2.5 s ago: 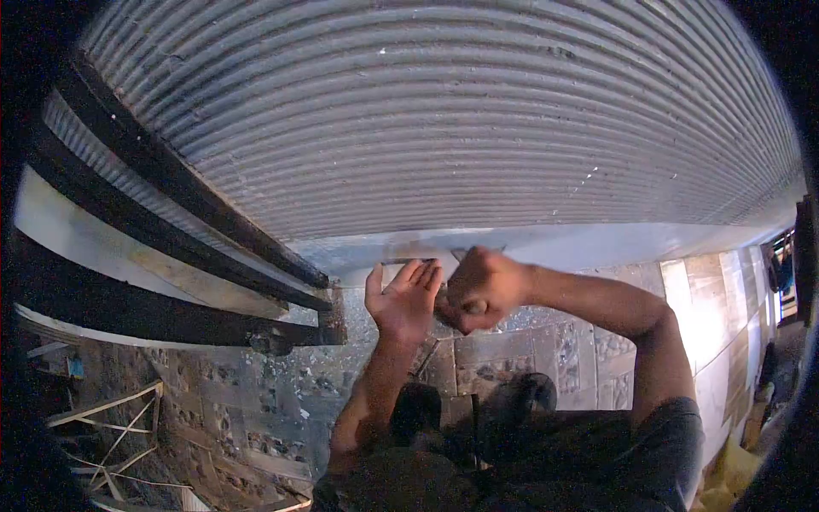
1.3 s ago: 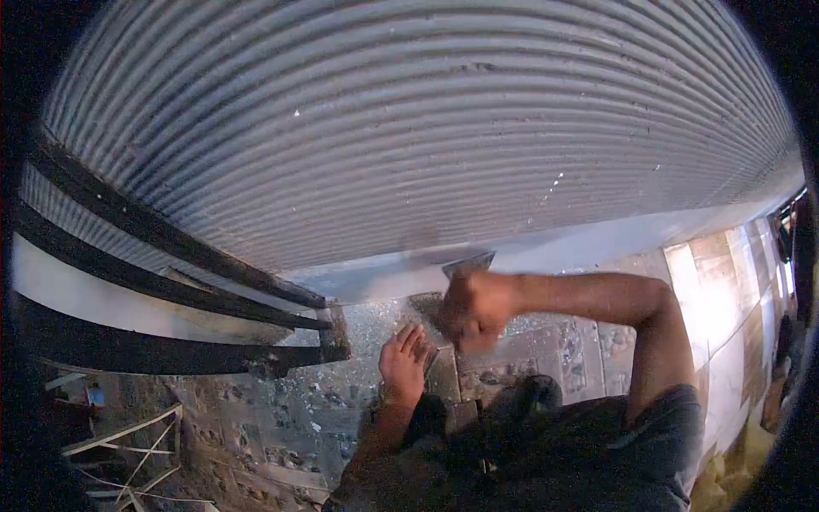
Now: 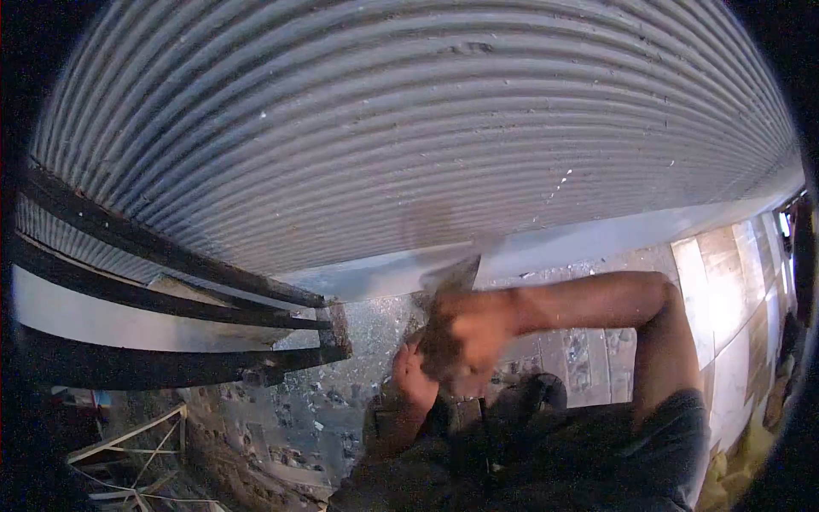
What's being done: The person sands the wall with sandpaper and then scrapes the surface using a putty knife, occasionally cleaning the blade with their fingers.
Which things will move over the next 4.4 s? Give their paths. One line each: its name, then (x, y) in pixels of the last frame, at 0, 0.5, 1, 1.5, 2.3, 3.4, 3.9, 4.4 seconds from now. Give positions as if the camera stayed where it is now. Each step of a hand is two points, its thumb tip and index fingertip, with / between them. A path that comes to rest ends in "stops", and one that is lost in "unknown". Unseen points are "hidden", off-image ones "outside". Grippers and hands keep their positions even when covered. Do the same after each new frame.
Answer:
metal putty knife: (454, 284) (456, 264) (457, 297) (501, 295) (529, 313) (491, 319) (486, 309) (469, 271)
left hand: (403, 343)/(426, 323) (408, 346)/(421, 328) (414, 349)/(431, 334) (432, 360)/(442, 346) (446, 355)/(461, 344) (467, 325)/(493, 317) (420, 339)/(447, 326) (406, 321)/(441, 296)
right hand: (455, 386)/(444, 367) (452, 380)/(445, 364) (456, 404)/(461, 383) (473, 395)/(483, 369) (489, 397)/(493, 374) (482, 428)/(485, 396) (481, 407)/(474, 384) (486, 373)/(482, 351)

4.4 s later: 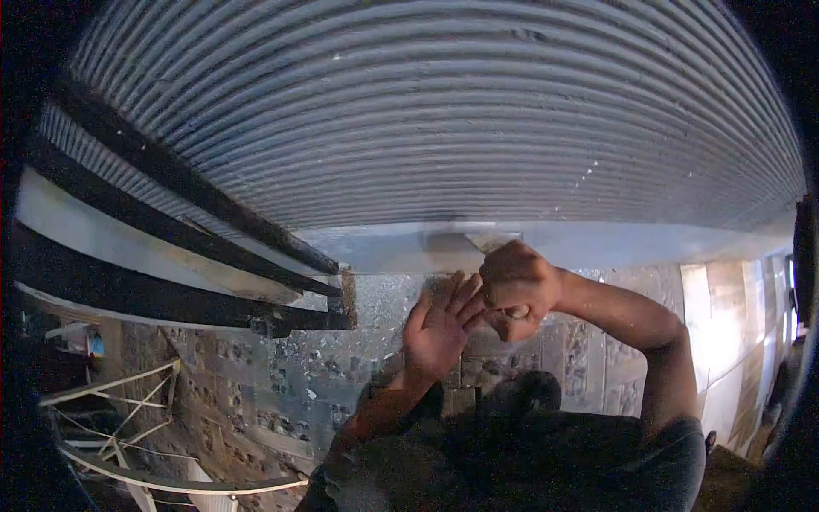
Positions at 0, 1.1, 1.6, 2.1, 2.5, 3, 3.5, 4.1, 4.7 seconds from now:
metal putty knife: (493, 244) (477, 250) (463, 289) (478, 250) (469, 269) (480, 237) (481, 261) (478, 241) (480, 260)
left hand: (420, 292)/(458, 273) (428, 310)/(458, 299) (425, 319)/(448, 307) (437, 327)/(455, 316) (442, 330)/(456, 322) (434, 330)/(450, 325) (440, 331)/(462, 327) (441, 327)/(464, 328) (437, 335)/(453, 328)
right hand: (497, 346)/(495, 325) (468, 356)/(470, 340) (471, 389)/(464, 372) (457, 345)/(459, 334) (456, 367)/(448, 350) (457, 341)/(464, 325) (462, 341)/(466, 330) (455, 349)/(462, 332) (463, 380)/(470, 356)

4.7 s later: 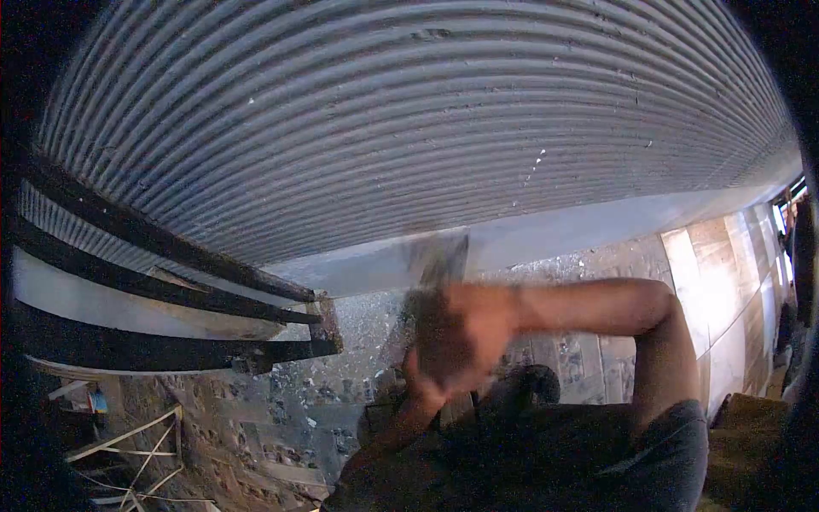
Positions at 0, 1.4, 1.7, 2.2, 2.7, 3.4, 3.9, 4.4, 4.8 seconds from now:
metal putty knife: (440, 270) (452, 252) (440, 261) (436, 298) (452, 265) (448, 289) (464, 255) (471, 244) (475, 247)
left hand: (420, 347)/(435, 337) (424, 336)/(443, 337) (417, 336)/(443, 326) (413, 338)/(434, 331) (421, 335)/(443, 330) (429, 339)/(449, 339) (432, 336)/(457, 330) (429, 338)/(453, 335) (424, 339)/(447, 338)
right hand: (442, 392)/(446, 367) (455, 357)/(450, 343) (443, 368)/(440, 350) (450, 391)/(454, 370) (454, 366)/(443, 348) (454, 380)/(462, 359) (461, 361)/(465, 342) (473, 356)/(481, 344) (464, 350)/(474, 333)

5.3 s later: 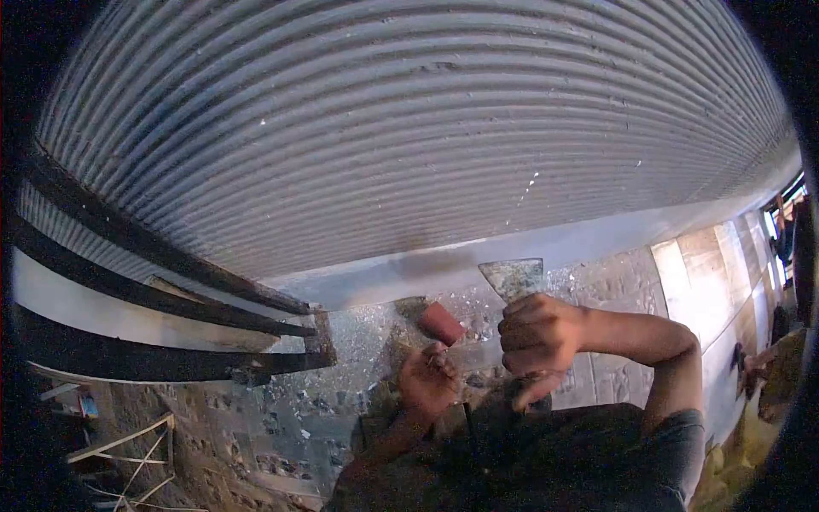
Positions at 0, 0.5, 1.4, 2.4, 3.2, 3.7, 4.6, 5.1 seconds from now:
metal putty knife: (516, 285) (541, 282) (504, 257) (481, 261) (465, 267) (448, 313) (528, 319) (455, 350)
left hand: (416, 351)/(439, 346) (427, 355)/(449, 353) (419, 353)/(440, 352) (424, 354)/(448, 351) outside/(500, 509) (446, 440)/(464, 418) (506, 323)/(500, 302) (447, 360)/(427, 364)
right hand: (516, 388)/(528, 358) (565, 370)/(564, 355) (509, 347)/(516, 329) (503, 312)/(510, 307) (483, 315)/(498, 309) (486, 335)/(485, 336) (546, 316)/(540, 343) (467, 318)/(490, 349)

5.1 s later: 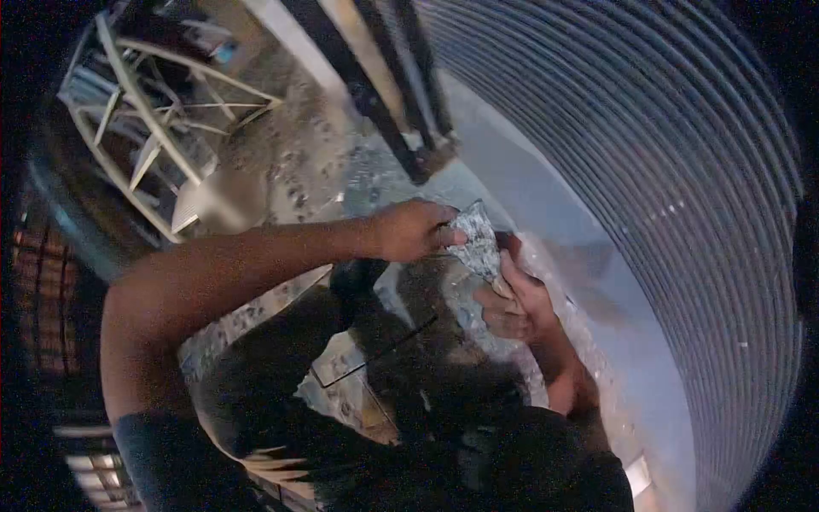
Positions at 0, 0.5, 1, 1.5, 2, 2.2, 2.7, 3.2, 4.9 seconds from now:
metal putty knife: (481, 253) (536, 271) (584, 248) (586, 250) (582, 240) (581, 244) (573, 236) (585, 246) (551, 245)
left hand: (469, 246)/(456, 237) (534, 275)/(529, 238) (580, 280)/(588, 254) (577, 274)/(588, 248) (578, 260)/(582, 231) (583, 269)/(588, 242) (578, 257)/(582, 229) (583, 266)/(590, 243) (547, 252)/(551, 228)
right hand: (518, 252)/(497, 289) (555, 275)/(538, 272) (588, 281)/(569, 286) (592, 275)/(571, 270) (569, 280)/(566, 270) (574, 281)/(567, 287) (578, 257)/(564, 273) (580, 269)/(568, 270) (542, 270)/(545, 246)

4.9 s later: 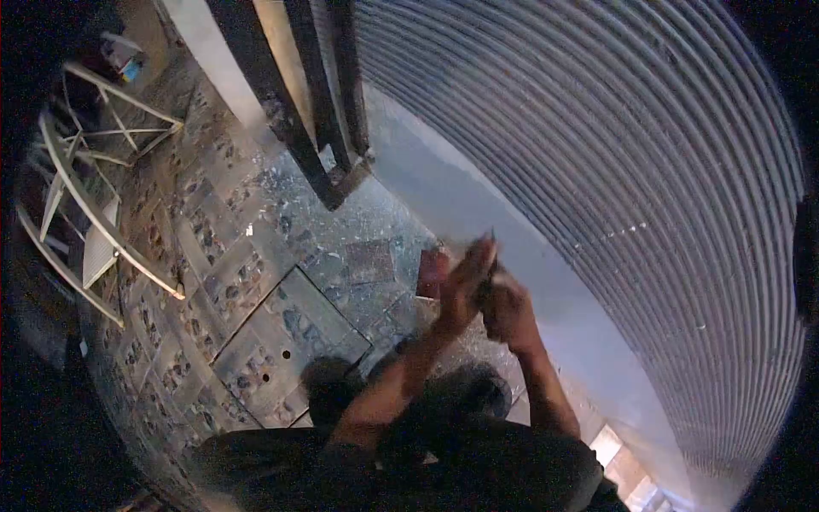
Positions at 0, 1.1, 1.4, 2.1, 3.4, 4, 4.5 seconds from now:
metal putty knife: (489, 262) (465, 278) (469, 272) (435, 260) (510, 225) (485, 271) (496, 249)
left hand: (485, 270)/(486, 246) (445, 285)/(465, 267) (445, 278)/(459, 272) (422, 273)/(435, 279) (445, 228)/(465, 251) (443, 251)/(456, 259) (420, 281)/(427, 274)
right hand: (485, 289)/(484, 264) (471, 277)/(462, 286) (475, 276)/(481, 273) (452, 298)/(441, 305) (405, 235)/(423, 252) (405, 237)/(417, 257) (423, 254)/(433, 268)

